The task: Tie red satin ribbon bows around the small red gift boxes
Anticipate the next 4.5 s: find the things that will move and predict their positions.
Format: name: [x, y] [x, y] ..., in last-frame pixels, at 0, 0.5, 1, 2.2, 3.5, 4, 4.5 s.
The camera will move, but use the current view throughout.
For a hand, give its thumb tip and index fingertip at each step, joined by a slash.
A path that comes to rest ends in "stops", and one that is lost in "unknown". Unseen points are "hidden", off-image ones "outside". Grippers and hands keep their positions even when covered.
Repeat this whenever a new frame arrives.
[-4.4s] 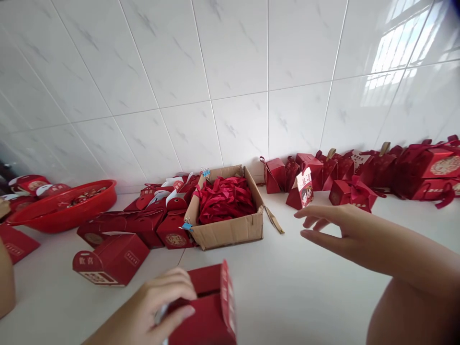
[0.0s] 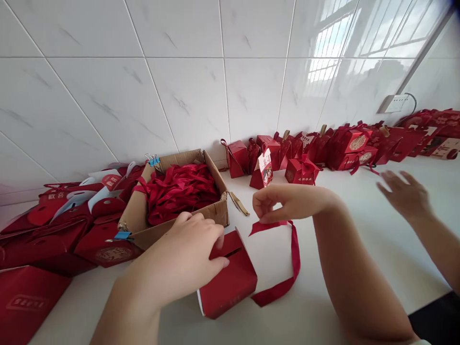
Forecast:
small red gift box: [229, 276] [232, 274] [233, 275] [230, 276] [225, 276] [219, 281] [212, 280]
red satin ribbon: [295, 259] [300, 255] [300, 257] [291, 261] [261, 232] [235, 239] [202, 247]
left hand: [221, 258]/[213, 259] [224, 261]/[218, 262] [220, 263]/[218, 267] [221, 265]/[215, 270] [186, 188]/[193, 208] unknown
right hand: [266, 221]/[266, 221] [262, 225]/[257, 222] [264, 227]/[258, 228] [254, 234]/[250, 239] [252, 226]/[255, 228] [232, 282]/[213, 242] [226, 237]/[200, 198]

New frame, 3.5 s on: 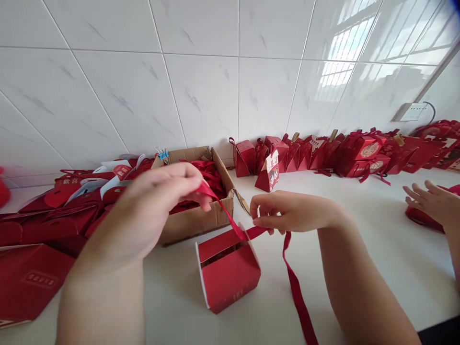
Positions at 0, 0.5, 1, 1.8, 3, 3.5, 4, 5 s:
small red gift box: [230, 270] [225, 274] [219, 271] [219, 271] [217, 276] [224, 269] [225, 268] [222, 276]
red satin ribbon: [270, 230] [244, 234] [213, 238] [234, 257] [230, 264] [233, 267] [233, 267] [226, 243]
right hand: [259, 224]/[261, 226] [238, 276]/[220, 236] [240, 229]/[212, 190] [221, 221]/[234, 238] [210, 233]/[216, 250] [217, 238]/[223, 254] [219, 240]/[226, 254] [247, 211]/[249, 218]

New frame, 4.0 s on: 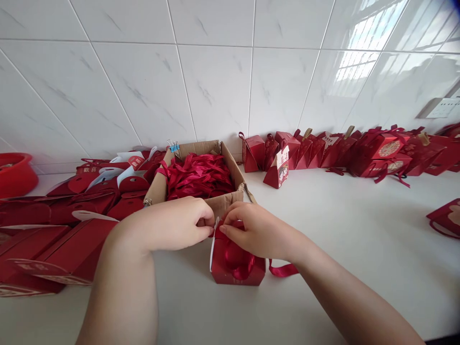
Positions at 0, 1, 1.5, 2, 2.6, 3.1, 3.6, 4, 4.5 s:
red satin ribbon: [243, 257] [238, 233] [208, 225] [211, 237] [226, 238] [232, 239] [234, 241] [217, 247] [206, 252]
left hand: [207, 230]/[200, 243] [199, 188]/[195, 201] [132, 138]/[133, 140] [133, 144]/[137, 150] [141, 143]/[144, 140] [168, 158]/[156, 133] [160, 150]/[150, 131] [150, 150]/[135, 125] [160, 148]/[151, 127]
right hand: [230, 230]/[236, 244] [259, 204]/[260, 211] [270, 251]/[266, 249] [285, 227]/[276, 225] [298, 190]/[290, 186] [319, 169]/[312, 160] [349, 150]/[342, 148] [336, 158]/[318, 146] [293, 141]/[297, 140]

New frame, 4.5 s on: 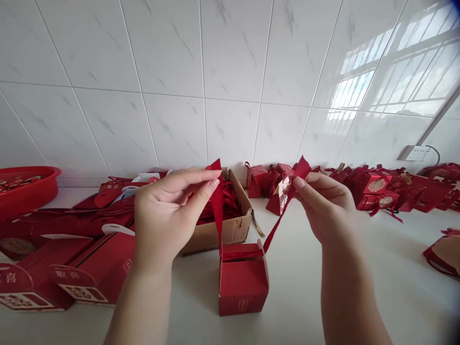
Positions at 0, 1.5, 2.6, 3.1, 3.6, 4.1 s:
red satin ribbon: [241, 254] [250, 254] [252, 254] [252, 255] stops
left hand: [216, 183]/[218, 173] [231, 190]/[237, 180] [232, 190]/[237, 171] [234, 191]/[239, 190] [254, 203]/[259, 201] [262, 206]/[239, 191]
right hand: [296, 182]/[299, 181] [298, 179]/[298, 183] [294, 182]/[294, 184] [292, 182]/[292, 184] [275, 195]/[272, 195] [263, 210]/[265, 227]

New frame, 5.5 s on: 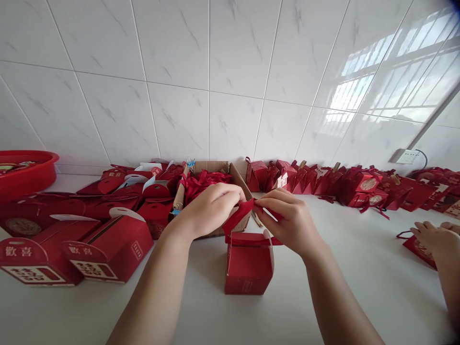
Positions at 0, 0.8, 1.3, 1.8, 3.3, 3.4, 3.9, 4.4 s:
red satin ribbon: [243, 218] [255, 206] [250, 220] [248, 236] [256, 241] [257, 241] [261, 244] [250, 239]
left hand: [237, 193]/[241, 212] [246, 191]/[248, 189] [199, 208]/[201, 205] [195, 257]/[198, 260] [220, 255]/[223, 235] [238, 254]/[242, 227] [251, 253]/[257, 241] [221, 241]/[222, 265]
right hand: [260, 207]/[251, 210] [265, 194]/[259, 190] [294, 214]/[288, 217] [291, 251]/[292, 261] [295, 255]/[293, 265] [294, 254]/[292, 264] [294, 255]/[292, 264] [294, 253]/[290, 260]

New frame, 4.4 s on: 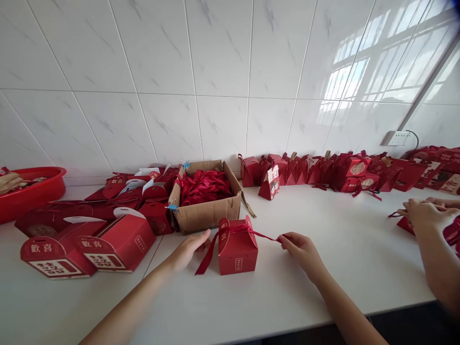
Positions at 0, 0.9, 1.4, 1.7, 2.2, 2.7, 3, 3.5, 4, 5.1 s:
left hand: [211, 229]/[214, 251] [208, 236]/[192, 248] [204, 244]/[191, 253] [202, 244]/[190, 252] [198, 246]/[190, 250] [197, 248]/[189, 251] [197, 247]/[188, 250] [226, 235]/[226, 229] [236, 239]/[237, 230] [234, 239]/[224, 244]
right hand: [279, 236]/[278, 244] [279, 228]/[283, 237] [282, 232]/[287, 241] [284, 231]/[289, 241] [291, 234]/[294, 241] [293, 235]/[296, 240] [294, 234]/[296, 240] [259, 233]/[254, 216] [245, 245]/[235, 222] [256, 243]/[267, 252]

